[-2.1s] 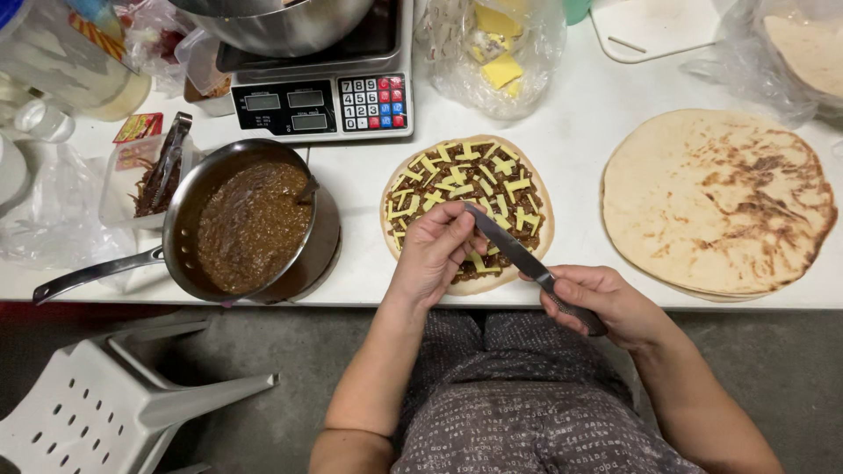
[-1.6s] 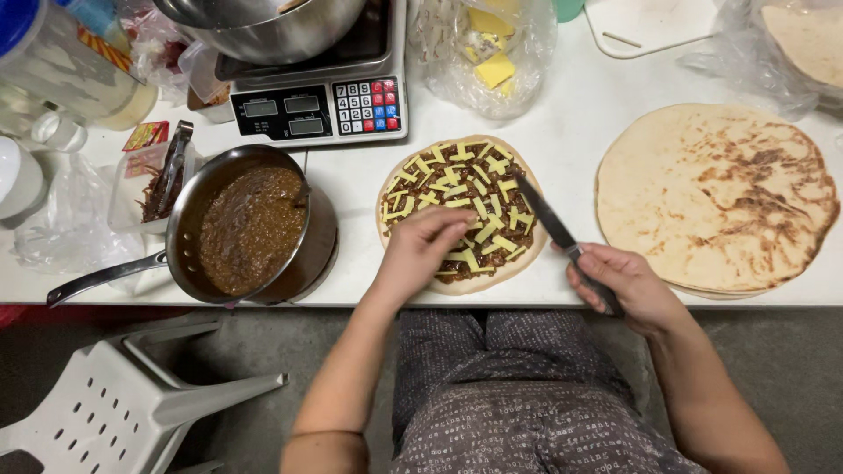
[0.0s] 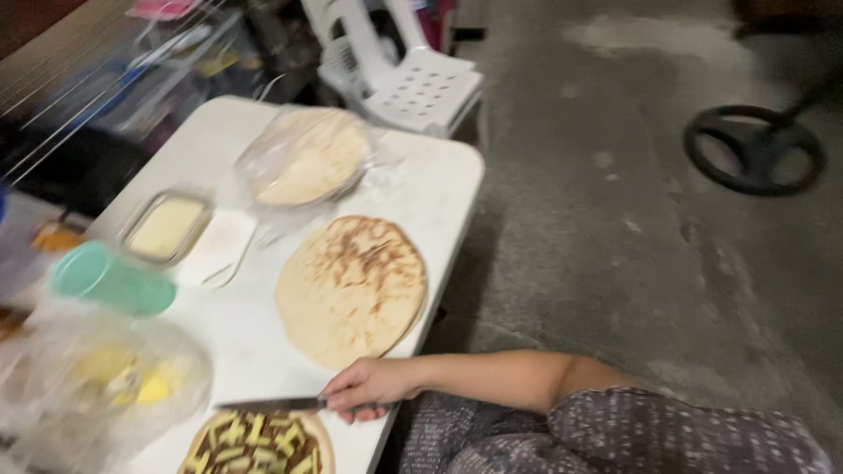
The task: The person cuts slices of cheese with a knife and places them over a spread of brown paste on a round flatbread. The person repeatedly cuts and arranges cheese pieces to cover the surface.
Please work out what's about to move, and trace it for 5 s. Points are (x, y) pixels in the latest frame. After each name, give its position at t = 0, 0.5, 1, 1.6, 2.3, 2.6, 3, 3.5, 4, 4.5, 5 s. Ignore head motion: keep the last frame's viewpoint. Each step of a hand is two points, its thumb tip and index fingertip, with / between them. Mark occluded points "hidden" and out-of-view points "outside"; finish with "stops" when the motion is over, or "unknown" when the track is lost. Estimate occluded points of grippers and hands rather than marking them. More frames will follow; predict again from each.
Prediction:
kitchen knife with dark handle: (300, 404) (297, 401) (299, 400) (328, 417) (326, 441) (325, 441) (325, 439) (355, 450) (370, 456) (355, 378) (342, 359)
small yellow cheese piece: hidden hidden hidden (259, 452) outside outside outside outside hidden hidden hidden
right hand: (333, 402)/(322, 409) (324, 401)/(311, 409) (325, 401)/(313, 405) (366, 413)/(331, 407) (367, 429)/(327, 429) (364, 430)/(326, 429) (364, 430)/(324, 429) (381, 438)/(357, 443) (387, 437)/(374, 456) (377, 369)/(359, 376) (364, 354)/(349, 361)

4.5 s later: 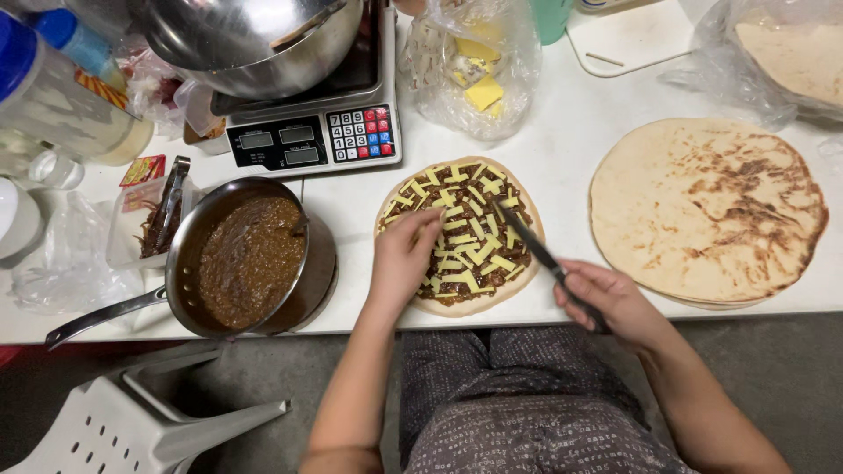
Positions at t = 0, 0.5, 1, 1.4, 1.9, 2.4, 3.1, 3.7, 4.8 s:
kitchen knife with dark handle: (548, 262) (560, 241) (558, 242) (510, 259) (496, 272) (504, 274) (501, 276) (502, 280) (504, 270)
small yellow cheese piece: hidden hidden hidden (449, 214) (445, 232) (439, 233) (450, 233) stops
left hand: (435, 228)/(439, 217) (451, 201)/(461, 195) (451, 190)/(447, 184) (453, 223)/(459, 194) (447, 235)/(451, 201) (451, 242)/(448, 207) (448, 237)/(451, 214) (450, 244)/(452, 221) (443, 243)/(447, 222)
right hand: (571, 280)/(550, 263) (579, 260)/(560, 247) (578, 263)/(560, 248) (532, 291)/(520, 265) (520, 304)/(508, 270) (526, 308)/(514, 271) (523, 308)/(513, 272) (524, 311)/(512, 274) (523, 294)/(512, 264)

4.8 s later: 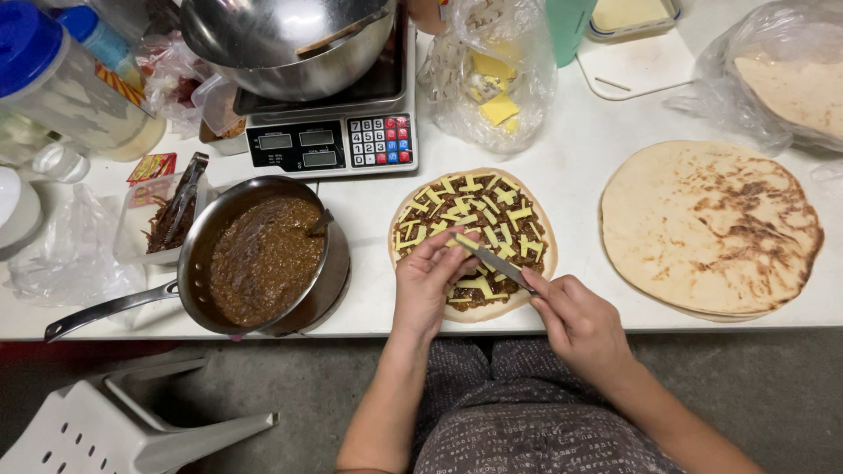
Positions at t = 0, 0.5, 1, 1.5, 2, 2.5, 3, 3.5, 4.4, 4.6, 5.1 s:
kitchen knife with dark handle: (518, 278) (512, 310) (527, 309) (574, 247) (575, 248) (537, 262) (523, 272) (533, 276) (518, 275) stops
small yellow cheese piece: (464, 242) hidden hidden hidden hidden (465, 216) (467, 225) (474, 230) stops
left hand: (459, 249)/(462, 229) (452, 265)/(462, 256) (462, 261)/(470, 257) (466, 224)/(480, 206) (482, 208)/(479, 211) (471, 223)/(484, 205) (472, 230)/(462, 194) (474, 232)/(475, 208) (469, 233)/(467, 213) stops
right hand: (536, 302)/(527, 272) (537, 324)/(512, 313) (552, 320)/(532, 323) (591, 269)/(570, 258) (589, 269)/(571, 255) (557, 295)/(543, 275) (538, 302)/(529, 270) stops

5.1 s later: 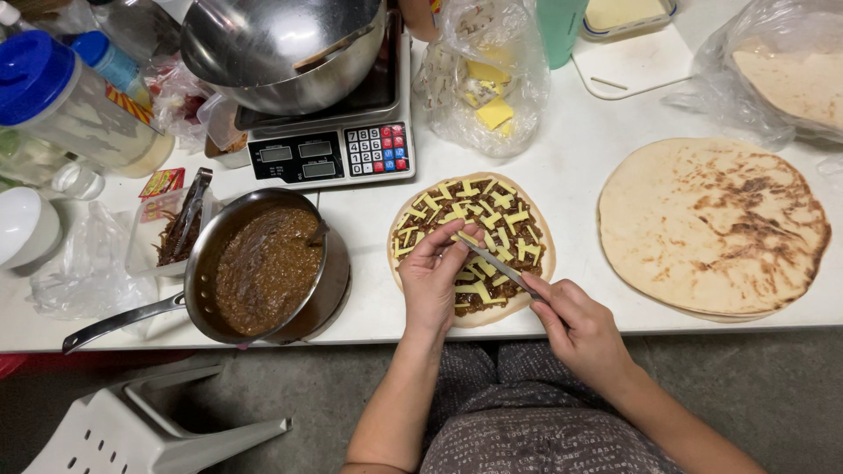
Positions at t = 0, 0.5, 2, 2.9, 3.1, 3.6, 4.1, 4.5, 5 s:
kitchen knife with dark handle: (515, 278) (516, 274) (559, 258) (564, 256) (561, 257) (518, 291) (519, 289) (504, 286) (504, 290)
small yellow cheese piece: (465, 238) (464, 241) hidden hidden hidden (444, 242) (449, 240) (451, 244) (452, 251)
left hand: (463, 241)/(461, 222) (458, 244)/(455, 225) (410, 224)/(419, 206) (412, 214)/(415, 206) (415, 224)/(423, 223) (452, 246)/(447, 213) (448, 243)/(448, 220) (449, 249)/(447, 224) (448, 254)/(447, 231)
right hand: (535, 307)/(525, 274) (533, 298)/(526, 266) (580, 280)/(560, 268) (579, 276)/(561, 266) (577, 278)/(557, 268) (530, 315)/(517, 284) (528, 312)/(519, 284) (523, 316)/(515, 282) (523, 320)/(515, 284)

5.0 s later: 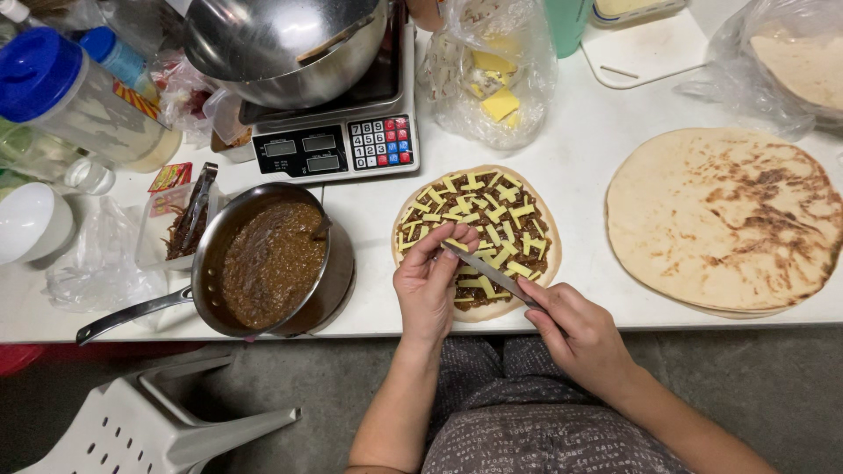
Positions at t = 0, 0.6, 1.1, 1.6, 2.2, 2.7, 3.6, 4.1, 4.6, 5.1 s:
kitchen knife with dark handle: (508, 284) (510, 278) (508, 300) (523, 310) (577, 260) (569, 262) (545, 273) (583, 244) (584, 244) (593, 244)
small yellow cheese piece: (456, 245) (455, 246) (456, 265) hidden hidden (461, 225) (468, 224) hidden hidden hidden
wide yellow cheese slice: (499, 105) (499, 105) (499, 105) (499, 105) (499, 105) (499, 105) (499, 105) (499, 105) (509, 103) (488, 77)
left hand: (452, 249)/(451, 225) (452, 250)/(451, 224) (444, 255)/(457, 235) (458, 257)/(465, 252) (470, 212)/(471, 208) (465, 204)/(479, 191) (467, 225)/(468, 205) (489, 110)/(485, 98) (512, 105)/(494, 90) (487, 79)/(479, 60)
right hand: (528, 315)/(520, 279) (528, 304)/(517, 272) (527, 317)/(506, 301) (547, 319)/(540, 339) (594, 277)/(572, 279) (587, 280)/(565, 277) (562, 300)/(548, 276) (592, 272)/(581, 250) stops

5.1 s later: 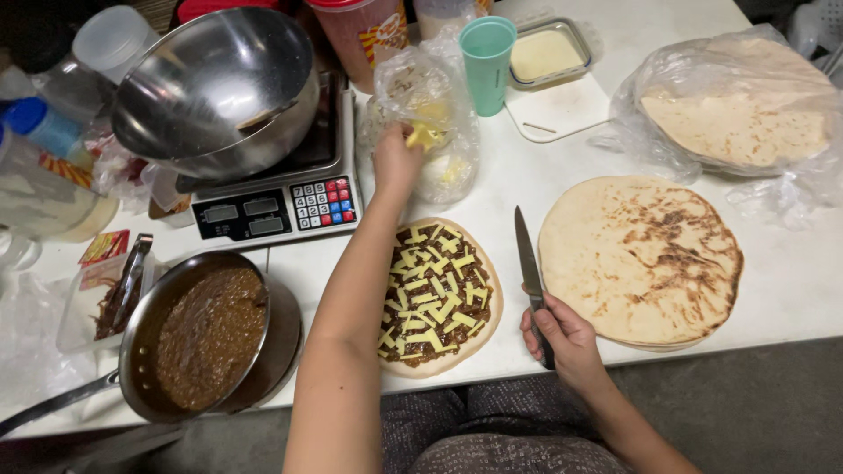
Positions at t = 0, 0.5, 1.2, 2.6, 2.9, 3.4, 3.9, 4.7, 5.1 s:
kitchen knife with dark handle: (533, 287) (487, 243) (468, 210) (469, 341) (449, 389) (445, 394) (445, 396) (442, 385) (446, 375)
wide yellow cheese slice: (423, 137) (422, 166) (426, 172) (403, 318) (403, 346) (400, 360) (402, 363) (398, 361) (400, 355)
left hand: (422, 139)/(413, 122) (421, 155)/(424, 145) (426, 161)/(433, 148) (397, 324)/(402, 304) (394, 351)/(397, 327) (392, 367)/(393, 340) (396, 370)/(394, 348) (390, 369)/(389, 352) (394, 363)/(394, 344)
right hand: (540, 315)/(527, 289) (499, 269)/(493, 247) (474, 228)/(467, 205) (493, 380)/(477, 343) (474, 415)/(456, 381) (474, 423)/(454, 391) (474, 423)/(454, 393) (471, 408)/(448, 382) (472, 396)/(450, 370)

